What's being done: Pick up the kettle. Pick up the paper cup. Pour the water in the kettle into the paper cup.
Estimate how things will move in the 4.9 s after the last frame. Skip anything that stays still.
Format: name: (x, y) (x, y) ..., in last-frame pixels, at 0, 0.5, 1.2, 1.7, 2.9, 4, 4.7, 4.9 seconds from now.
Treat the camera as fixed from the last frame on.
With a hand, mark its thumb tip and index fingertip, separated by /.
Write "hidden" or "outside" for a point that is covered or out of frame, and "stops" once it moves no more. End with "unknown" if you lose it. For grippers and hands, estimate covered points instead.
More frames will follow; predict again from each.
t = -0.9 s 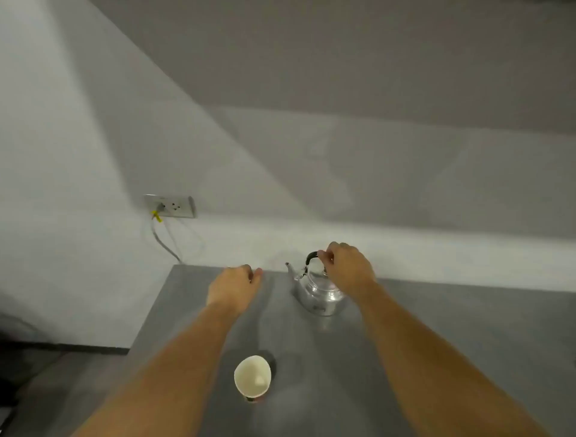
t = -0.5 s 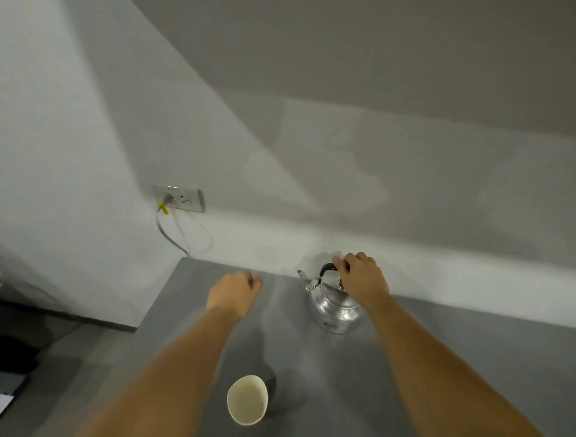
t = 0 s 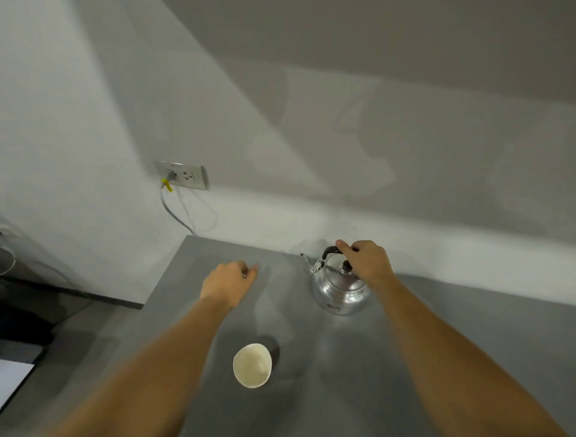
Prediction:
silver metal kettle: (340, 286) (330, 343) (315, 394) (313, 398) (320, 371) (318, 367) stops
left hand: (255, 264)/(245, 278) (222, 340)/(220, 346) (254, 402)/(243, 351) (257, 390)/(250, 352) stops
right hand: (338, 240)/(350, 264) (327, 286)/(347, 315) (287, 336)/(318, 358) (270, 342)/(307, 359) (259, 343)/(275, 352) (252, 337)/(265, 345) stops

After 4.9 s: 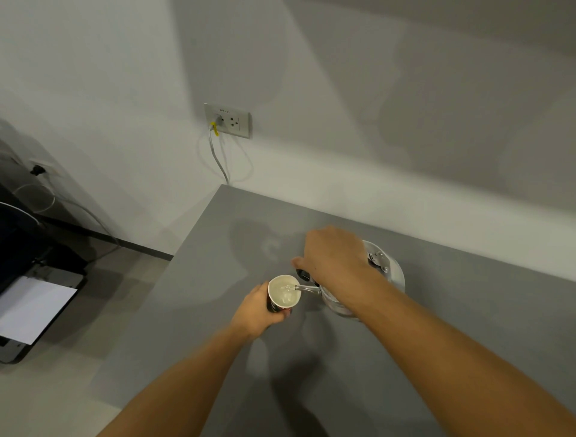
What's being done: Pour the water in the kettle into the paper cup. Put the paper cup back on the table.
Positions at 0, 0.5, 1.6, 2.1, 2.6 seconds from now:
silver metal kettle: (359, 281) (361, 283) (367, 323) (359, 290) (366, 235)
left hand: (292, 311)/(283, 284) (292, 312)/(282, 285) (290, 309)/(286, 284) (265, 293)/(273, 279) (288, 222)/(284, 229)
right hand: (303, 258)/(317, 261) (304, 258)/(319, 262) (359, 269)/(377, 296) (375, 239)/(384, 271) (383, 199)/(382, 220)

